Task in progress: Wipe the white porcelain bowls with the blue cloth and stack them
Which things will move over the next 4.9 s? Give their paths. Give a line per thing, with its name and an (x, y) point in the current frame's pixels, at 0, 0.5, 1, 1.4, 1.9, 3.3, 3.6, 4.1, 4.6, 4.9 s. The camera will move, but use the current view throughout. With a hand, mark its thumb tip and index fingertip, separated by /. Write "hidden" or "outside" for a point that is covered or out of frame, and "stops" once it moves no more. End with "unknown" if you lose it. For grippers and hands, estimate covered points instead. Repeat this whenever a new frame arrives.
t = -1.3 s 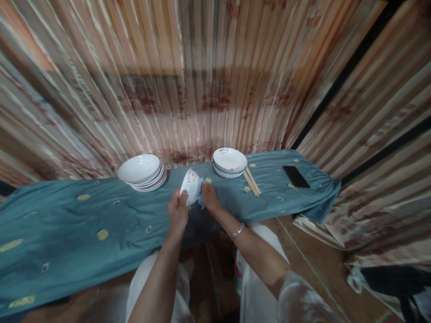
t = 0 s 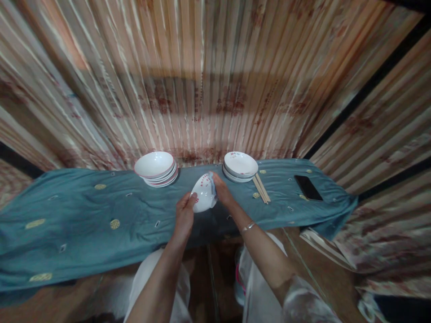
white porcelain bowl with red flowers: (203, 193) (197, 189) (193, 187) (193, 180) (195, 180) (206, 194) (206, 189) (195, 186) stops
blue cloth: (213, 188) (213, 186) (202, 195) (199, 193) (202, 186) (209, 175) (219, 174) (212, 187) stops
left hand: (198, 193)/(197, 199) (188, 186)/(191, 188) (188, 186)/(190, 188) (192, 184)/(193, 188) (194, 185)/(195, 188) (202, 192)/(200, 193) (195, 188)/(196, 188) (182, 187)/(188, 178) (183, 184)/(187, 178) (187, 186)/(190, 185)
right hand: (213, 175)/(206, 172) (219, 180)/(212, 176) (199, 194)/(204, 187) (195, 202)/(201, 188) (197, 201)/(199, 182) (210, 180)/(204, 172) (219, 173)/(213, 177) (210, 190)/(213, 176) (209, 195)/(205, 180) (209, 193)/(206, 179)

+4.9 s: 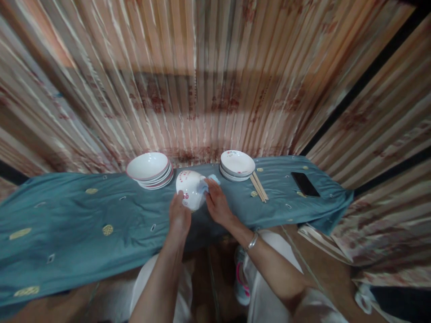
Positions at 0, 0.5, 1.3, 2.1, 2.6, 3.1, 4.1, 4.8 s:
white porcelain bowl with red flowers: (191, 189) (188, 190) (193, 196) (189, 193) (181, 193) (181, 193) (197, 195) (218, 195)
blue cloth: (207, 185) (199, 192) (201, 188) (203, 172) (202, 188) (196, 201) (212, 205) (228, 224)
left hand: (183, 188)/(186, 186) (178, 188)/(182, 184) (180, 190)/(191, 193) (176, 192)/(181, 191) (168, 191)/(174, 182) (174, 192)/(179, 187) (207, 205)/(211, 199) (226, 216)/(227, 205)
right hand: (206, 194)/(202, 179) (202, 197)/(195, 185) (189, 201)/(183, 186) (204, 171)/(200, 178) (201, 181)/(194, 185) (195, 188)/(184, 192) (209, 187)/(201, 197) (224, 203)/(221, 207)

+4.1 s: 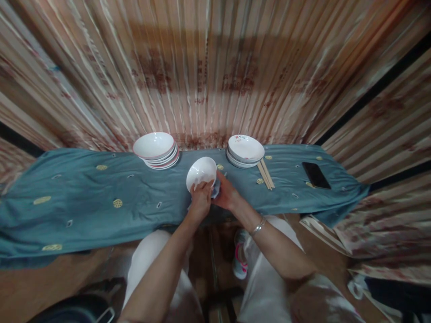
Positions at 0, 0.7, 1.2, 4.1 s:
white porcelain bowl with red flowers: (201, 176) (221, 178) (251, 182) (256, 186)
blue cloth: (215, 188) (230, 207) (252, 212) (177, 156)
left hand: (211, 188)/(215, 182) (229, 200)/(231, 189) (239, 192)/(229, 180) (154, 172)/(156, 169)
right hand: (214, 170)/(205, 179) (228, 187)/(225, 190) (255, 189)/(249, 190) (172, 140)/(174, 141)

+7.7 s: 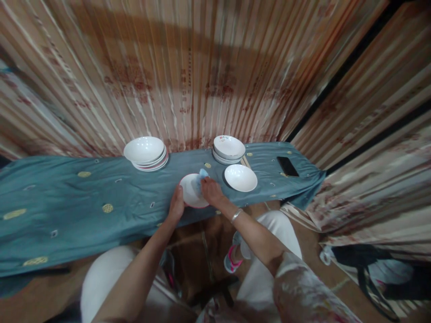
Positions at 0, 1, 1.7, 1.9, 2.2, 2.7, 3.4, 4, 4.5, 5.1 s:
blue cloth: (200, 182) (200, 190) (195, 182) (189, 177) (189, 174) (205, 181) (191, 182) (202, 183) (178, 189) (192, 185)
white porcelain bowl with red rim: hidden (196, 192) (197, 192) (200, 190) (199, 192) (202, 192) (203, 196) (202, 196) (190, 200) (190, 198)
right hand: (203, 186)/(200, 185) (205, 197)/(204, 199) (194, 188)/(194, 179) (189, 189)/(185, 177) (192, 178)/(189, 176) (207, 178)/(209, 177) (194, 181)/(191, 181) (204, 178)/(203, 181) (182, 187)/(181, 188) (191, 178)/(192, 184)

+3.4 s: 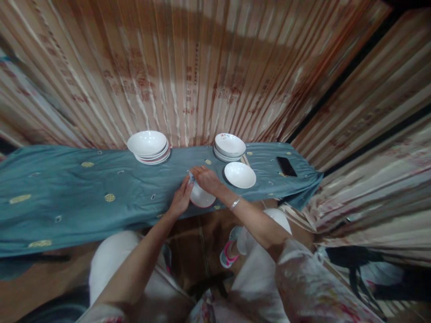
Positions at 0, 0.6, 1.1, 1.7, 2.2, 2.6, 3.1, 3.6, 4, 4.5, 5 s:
blue cloth: (191, 177) (202, 179) (179, 183) (192, 180) (199, 190) (199, 193) (179, 190) (183, 210) (198, 192) (189, 197) (181, 187)
white porcelain bowl with red rim: (203, 190) (201, 191) (190, 194) (190, 192) stops
left hand: (191, 183)/(191, 176) (191, 187)/(186, 178) (184, 183)/(187, 186) (180, 181)/(184, 181) (178, 182)/(183, 182) (173, 180)/(180, 184) (172, 179)/(180, 184) (175, 179)/(181, 187) (176, 180)/(183, 184) (175, 179)/(182, 185) (174, 181)/(179, 178)
right hand: (195, 176)/(192, 176) (204, 173)/(203, 176) (183, 180)/(182, 182) (192, 173)/(192, 178) (204, 186)/(205, 192) (202, 188)/(201, 185) (177, 187)/(176, 180) (180, 209)/(178, 206) (204, 199)/(200, 199) (193, 203)/(185, 200) (184, 185)/(177, 180)

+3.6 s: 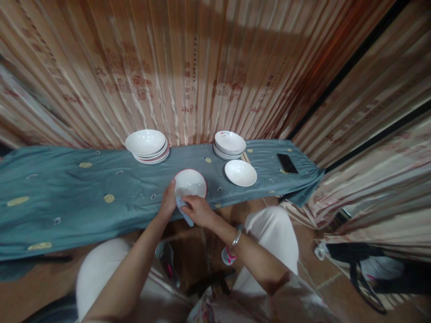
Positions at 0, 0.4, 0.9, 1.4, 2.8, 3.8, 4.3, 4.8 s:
blue cloth: (185, 209) (198, 191) (190, 196) (181, 185) (179, 180) (178, 195) (179, 179) (196, 182)
left hand: (175, 178)/(181, 186) (177, 178)/(183, 183) (176, 178)/(183, 184) (174, 179)/(179, 177) stops
right hand: (181, 207)/(179, 205) (205, 197)/(201, 198) (194, 201)/(186, 199) (184, 184)/(177, 179) (183, 180)/(176, 176) (180, 197)/(175, 191) (184, 175)/(178, 172) (203, 182)/(199, 181)

